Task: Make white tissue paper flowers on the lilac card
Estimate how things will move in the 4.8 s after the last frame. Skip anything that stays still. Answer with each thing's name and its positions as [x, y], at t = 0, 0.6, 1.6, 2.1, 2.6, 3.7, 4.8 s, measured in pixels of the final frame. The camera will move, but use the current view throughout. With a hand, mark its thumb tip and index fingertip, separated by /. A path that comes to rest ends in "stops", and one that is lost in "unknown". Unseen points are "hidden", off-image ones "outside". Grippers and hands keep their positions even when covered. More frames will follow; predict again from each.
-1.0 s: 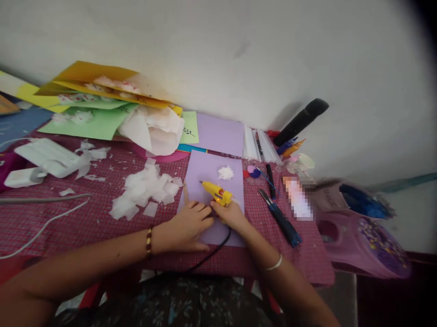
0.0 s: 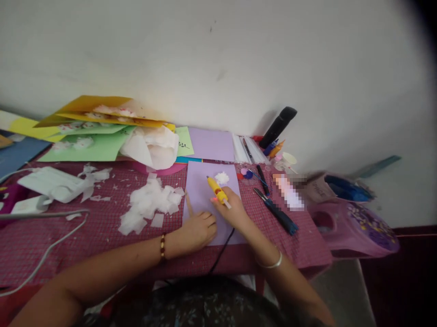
yellow hot glue gun: [218, 191] [213, 193] [213, 201] [216, 189] [219, 187] [217, 186] [216, 176]
right hand: [213, 199]/[218, 198] [209, 200]/[214, 200] [209, 209]/[215, 208] [210, 195]/[215, 199] [212, 192]/[215, 197] [211, 192]/[214, 200] [212, 184]/[218, 186]

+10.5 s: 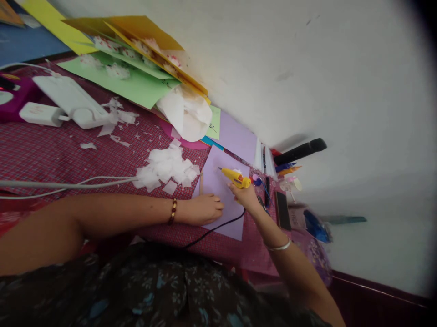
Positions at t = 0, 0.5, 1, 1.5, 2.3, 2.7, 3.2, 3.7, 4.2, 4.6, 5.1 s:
yellow hot glue gun: [236, 177] [236, 178] [236, 179] [235, 179] [235, 179] [236, 178] [235, 179] [234, 181] [247, 186] [243, 200] [229, 158]
left hand: [217, 219]/[214, 219] [217, 219]/[214, 219] [217, 220]/[214, 219] [217, 219]/[214, 218] [217, 220]/[214, 218] [217, 219]/[214, 219] [217, 219]/[215, 218] [218, 219]/[214, 219] [224, 216]/[225, 214] [235, 225]/[233, 219] [230, 187]/[219, 190]
right hand: [227, 184]/[232, 187] [227, 185]/[233, 187] [227, 184]/[232, 186] [226, 185]/[232, 187] [227, 184]/[230, 184] [228, 183]/[231, 184] [226, 184]/[229, 184] [228, 187]/[230, 185] [237, 196]/[235, 192] [236, 218]/[230, 202] [261, 184]/[256, 181]

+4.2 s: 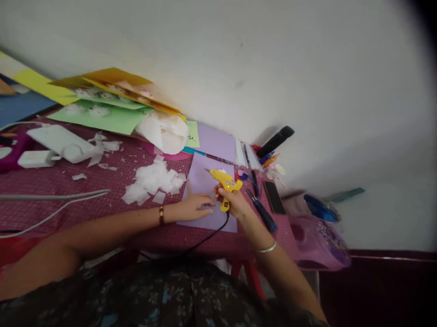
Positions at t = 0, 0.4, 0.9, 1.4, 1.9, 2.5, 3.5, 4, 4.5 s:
yellow hot glue gun: [225, 180] [222, 191] [203, 159] [204, 172] [188, 153] [187, 156] [193, 155] [163, 142] [146, 143]
black patterned pen: [246, 154] [246, 154] [246, 154] [246, 154] [246, 155] [232, 176] hidden hidden hidden
left hand: [213, 212]/[215, 210] [222, 216]/[220, 212] [211, 184]/[203, 189] [206, 184]/[197, 190] [197, 162]/[197, 176] [199, 170]/[191, 180] [203, 182]/[197, 188] [172, 172]/[173, 181] [180, 165]/[175, 172]
right hand: [218, 189]/[218, 188] [214, 205]/[210, 195] [245, 178]/[240, 176] [249, 163]/[249, 162] [250, 164]/[252, 164] [246, 187]/[243, 184] unknown

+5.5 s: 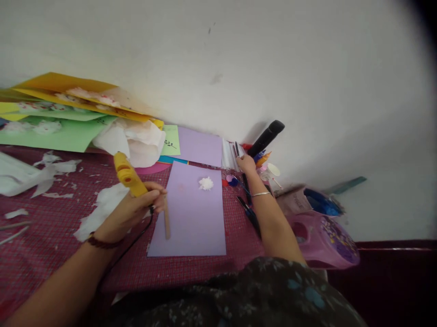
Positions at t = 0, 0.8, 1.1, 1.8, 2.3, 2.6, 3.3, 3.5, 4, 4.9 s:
yellow hot glue gun: [128, 174] [134, 176] [144, 180] [159, 184] [163, 185] [154, 181] [151, 180] [144, 178] [150, 183] [155, 183]
black patterned pen: hidden [162, 185] [169, 189] [177, 193] [175, 197] [168, 203] [198, 180] [233, 160] [236, 152] hidden
left hand: [162, 191]/[166, 190] [171, 190]/[173, 189] [175, 195]/[173, 198] [177, 202]/[170, 204] [179, 203]/[171, 206] [180, 206]/[177, 208] [179, 196]/[181, 194] [177, 193]/[176, 194] [179, 198]/[177, 197] [179, 199]/[175, 205]

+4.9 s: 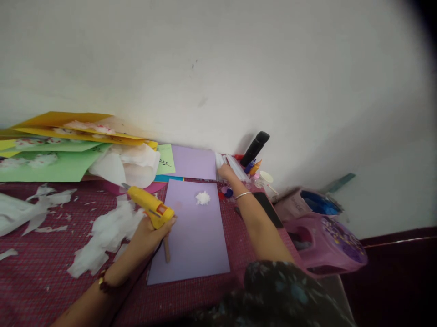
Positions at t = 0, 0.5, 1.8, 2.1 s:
yellow hot glue gun: [151, 205] [150, 203] [159, 206] [161, 206]
long translucent glue stick: hidden [224, 166] [205, 243] [212, 245]
left hand: [176, 219]/[173, 225] [174, 218]/[173, 221] [177, 226]/[175, 234] [178, 226]/[177, 235]
right hand: [216, 172]/[220, 170] [218, 171]/[222, 168] [223, 257]/[209, 261] [229, 253]/[215, 259]

